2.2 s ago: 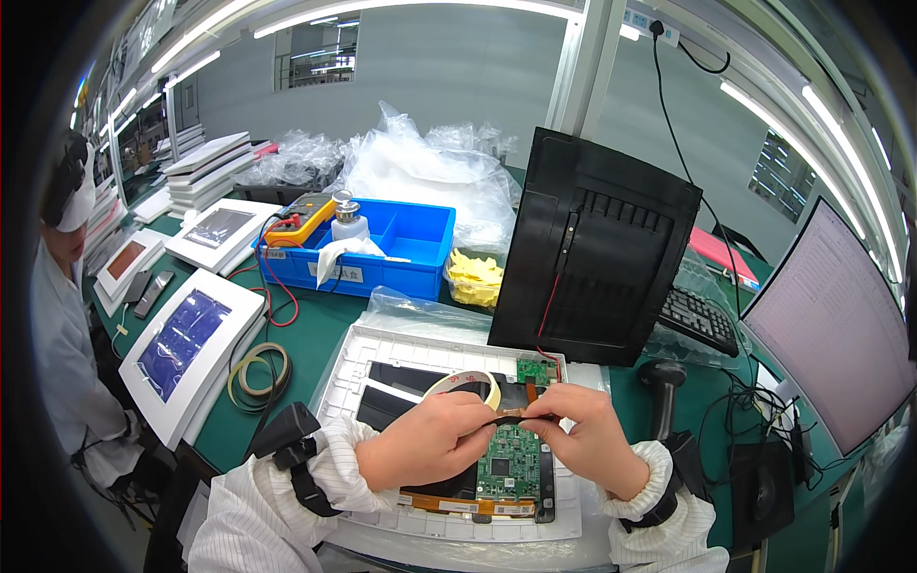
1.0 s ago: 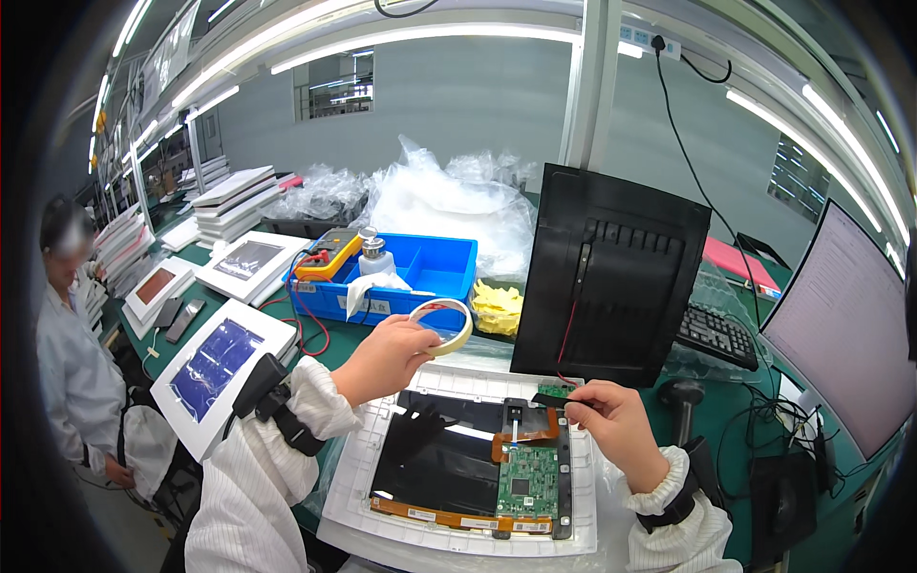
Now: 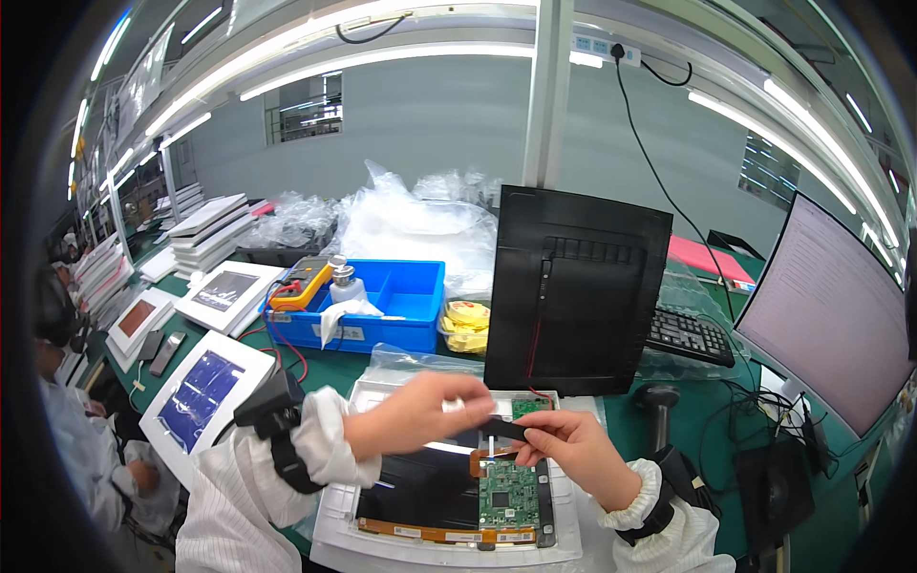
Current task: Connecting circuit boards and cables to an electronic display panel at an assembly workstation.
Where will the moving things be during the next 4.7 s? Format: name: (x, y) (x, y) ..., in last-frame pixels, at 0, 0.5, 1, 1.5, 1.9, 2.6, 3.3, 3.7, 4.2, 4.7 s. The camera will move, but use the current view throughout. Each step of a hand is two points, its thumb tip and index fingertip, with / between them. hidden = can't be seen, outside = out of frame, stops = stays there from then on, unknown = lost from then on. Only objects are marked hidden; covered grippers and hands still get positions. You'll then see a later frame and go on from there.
short black tape strip: (507, 430) (486, 455) (482, 463) (492, 471) (486, 482) (491, 481) (505, 510) (509, 523) stops
left hand: (490, 404)/(485, 402) (459, 459)/(461, 461) (459, 457)/(471, 462) (480, 477)/(482, 482) (472, 486)/(476, 489) (483, 485)/(482, 489) (481, 510)/(475, 510) (484, 524)/(476, 521) (481, 525)/(472, 522) (481, 522)/(468, 518)
right hand: (530, 431)/(514, 424) (533, 432)/(508, 448) (513, 457)/(502, 455) (504, 466)/(492, 465) (499, 478)/(493, 477) (500, 480)/(494, 473) (531, 506)/(529, 509) (533, 517)/(539, 516) stops

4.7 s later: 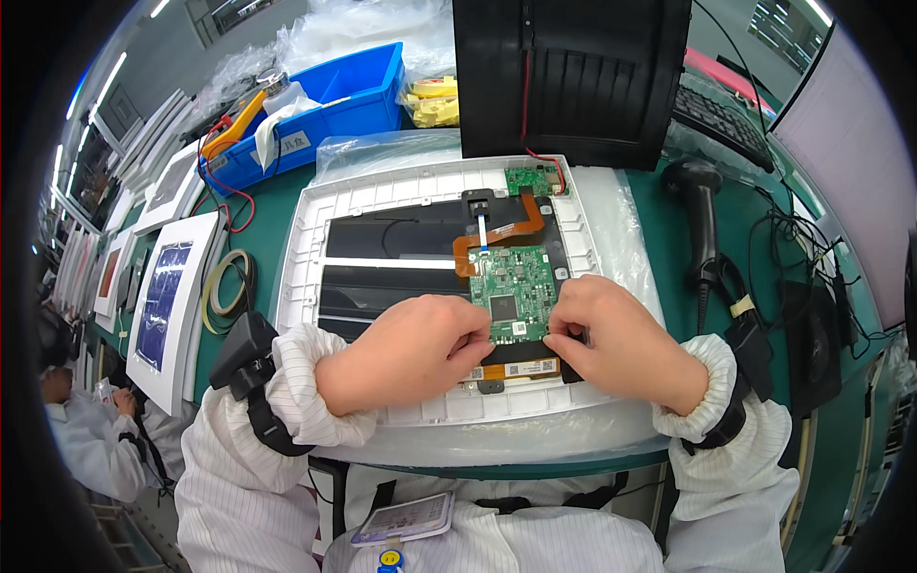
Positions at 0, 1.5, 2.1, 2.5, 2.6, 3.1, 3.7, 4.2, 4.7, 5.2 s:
short black tape strip: (519, 351) (517, 358) (531, 361) (526, 365) (526, 366) (525, 357) (561, 360) (560, 362) (554, 358) (568, 352)
left hand: (483, 352)/(464, 348) (481, 355)/(458, 348) (498, 426)/(520, 363) (496, 433)/(500, 374) (495, 433)/(497, 374) (497, 396)/(495, 368) (515, 374)/(549, 345) (514, 373)/(545, 349) (530, 383)/(548, 366) (551, 387)/(558, 369)
right hand: (557, 343)/(567, 343) (584, 377)/(558, 348) (589, 388)/(559, 357) (590, 387)/(566, 350) (581, 383)/(563, 350) (581, 370)/(559, 350) (581, 363)/(562, 366) (574, 374)/(561, 383) (574, 373)/(558, 377) (563, 388)/(566, 380)

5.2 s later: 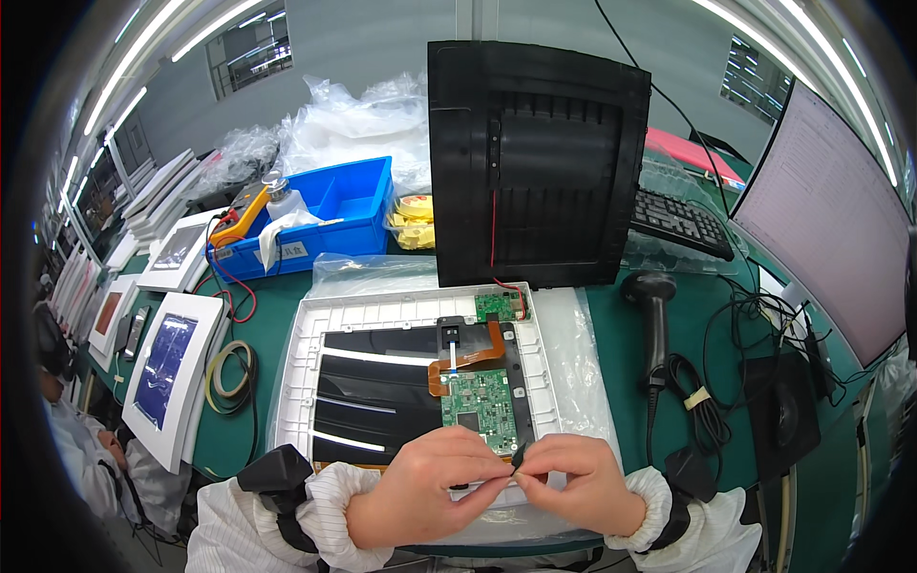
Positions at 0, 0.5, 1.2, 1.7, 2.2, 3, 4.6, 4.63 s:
short black tape strip: (519, 457) (518, 453) (527, 454) (470, 416) (321, 384) (329, 371) (484, 461) (484, 461)
yellow tape backing strip: hidden hidden hidden (547, 414) (387, 160) hidden hidden hidden
left hand: (503, 484)/(508, 471) (502, 481)/(508, 468) (506, 477)/(515, 465) (417, 424)/(428, 422) (287, 376)/(304, 373) (298, 380)/(301, 368) (448, 464)/(441, 462) (448, 464)/(440, 463)
right hand: (516, 485)/(518, 479) (519, 480)/(522, 471) (524, 479)/(527, 471) (586, 416)/(583, 416) (412, 184)/(419, 186) (319, 335)/(328, 334) (514, 455)/(523, 448) (514, 455)/(523, 448)

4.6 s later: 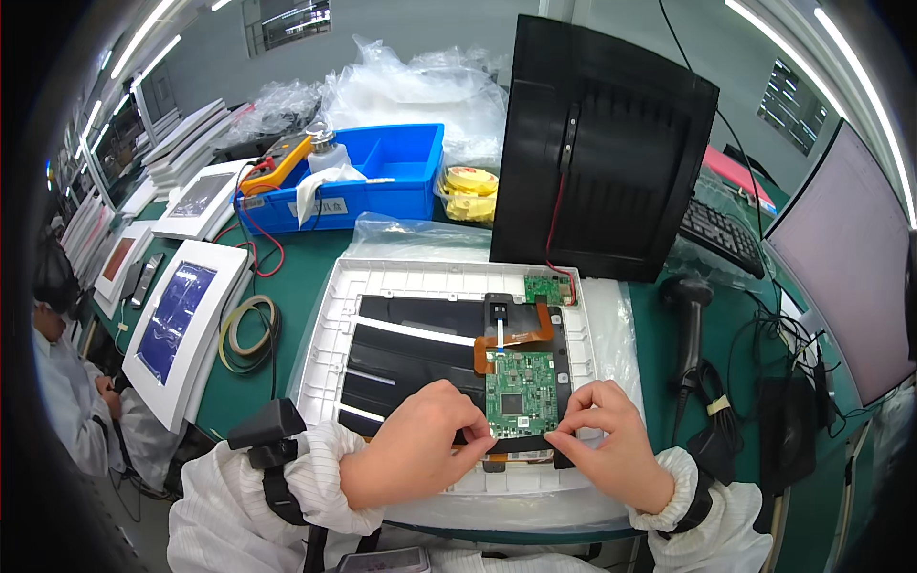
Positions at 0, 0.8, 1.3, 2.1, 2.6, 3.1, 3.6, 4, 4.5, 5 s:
left hand: (486, 445)/(478, 443) (486, 449)/(479, 444) (488, 449)/(480, 444) (462, 479)/(467, 452) (506, 506)/(511, 457) (508, 505)/(510, 450) (511, 511)/(511, 452) (502, 510)/(502, 450) (469, 493)/(462, 453) (278, 370)/(287, 361)
right hand: (552, 441)/(562, 434) (551, 446)/(560, 441) (552, 447)/(560, 441) (549, 445)/(560, 444) (548, 443)/(559, 439) (570, 456)/(573, 438) (543, 500)/(561, 441) (533, 514)/(543, 459) (570, 501)/(562, 467) (548, 469)/(538, 450)

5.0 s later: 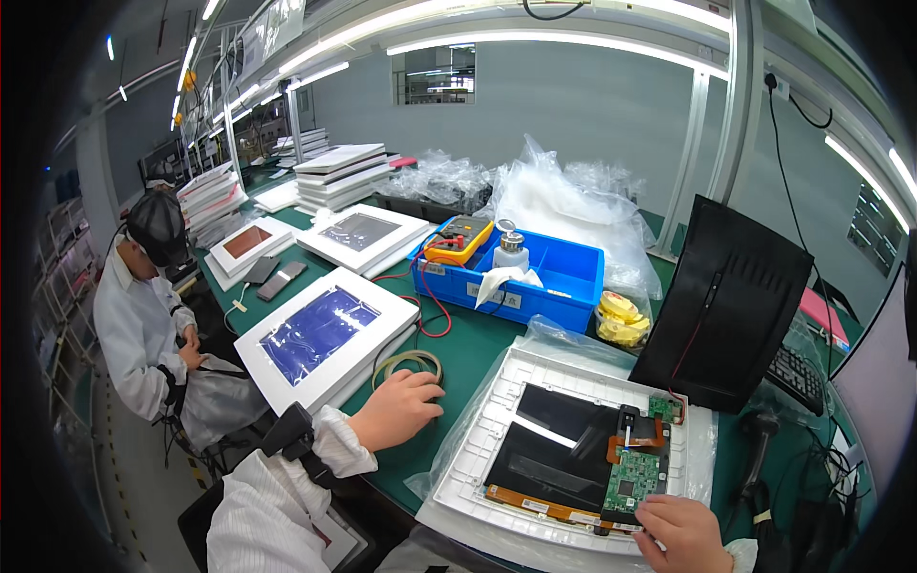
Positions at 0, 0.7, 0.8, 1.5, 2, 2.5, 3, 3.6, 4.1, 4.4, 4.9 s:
dark tape roll with long loose tail: (410, 371) (436, 340) (464, 334) (469, 353) stops
left hand: (425, 416)/(437, 411) (439, 369)/(433, 360) (462, 361)/(457, 352) (584, 372)/(567, 377) (553, 384)/(533, 385) (575, 376)/(555, 384) (568, 427)/(565, 400) (632, 441)/(628, 437) (632, 467)/(630, 460) (629, 469)/(627, 464) (626, 477)/(621, 477)
right hand: (644, 532)/(643, 517) (627, 531)/(631, 522) (630, 535)/(633, 525) (611, 445)/(599, 426) (681, 438)/(674, 439) (619, 450)/(608, 452) (653, 444)/(645, 442) (687, 442)/(682, 437) (644, 480)/(643, 474) (648, 478)/(652, 468) (631, 485)/(635, 476)

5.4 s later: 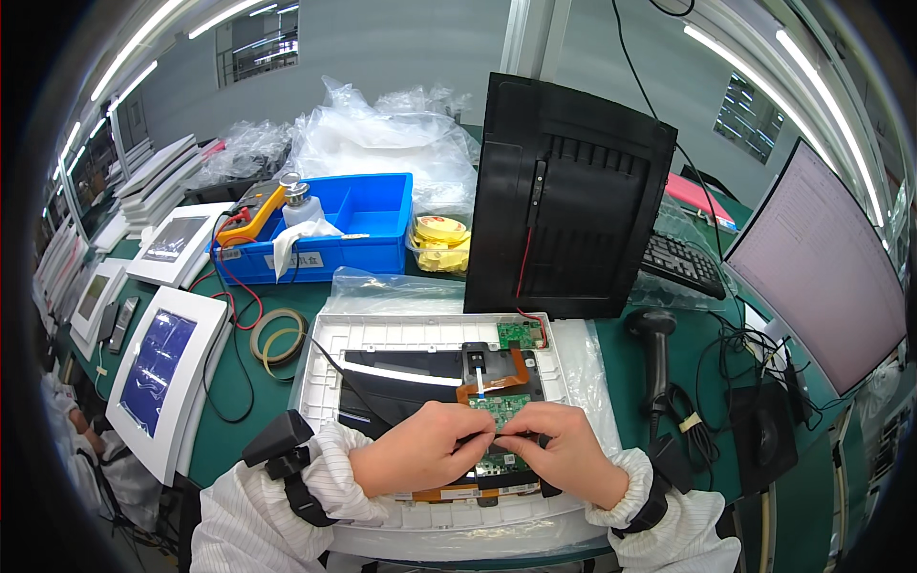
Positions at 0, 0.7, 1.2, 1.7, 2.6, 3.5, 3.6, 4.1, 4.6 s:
small black tape piece: hidden hidden hidden (502, 438) (499, 477) (519, 477) stops
left hand: (489, 443)/(485, 439) (489, 441)/(481, 440) (488, 445)/(483, 443) (498, 434)/(492, 444) (485, 475)/(490, 471) (483, 494)/(488, 497) stops
right hand: (502, 441)/(504, 432) (497, 447)/(497, 431) (499, 445)/(504, 440) (512, 441)/(507, 440) (508, 474)/(505, 468) (502, 491)/(497, 485) stops

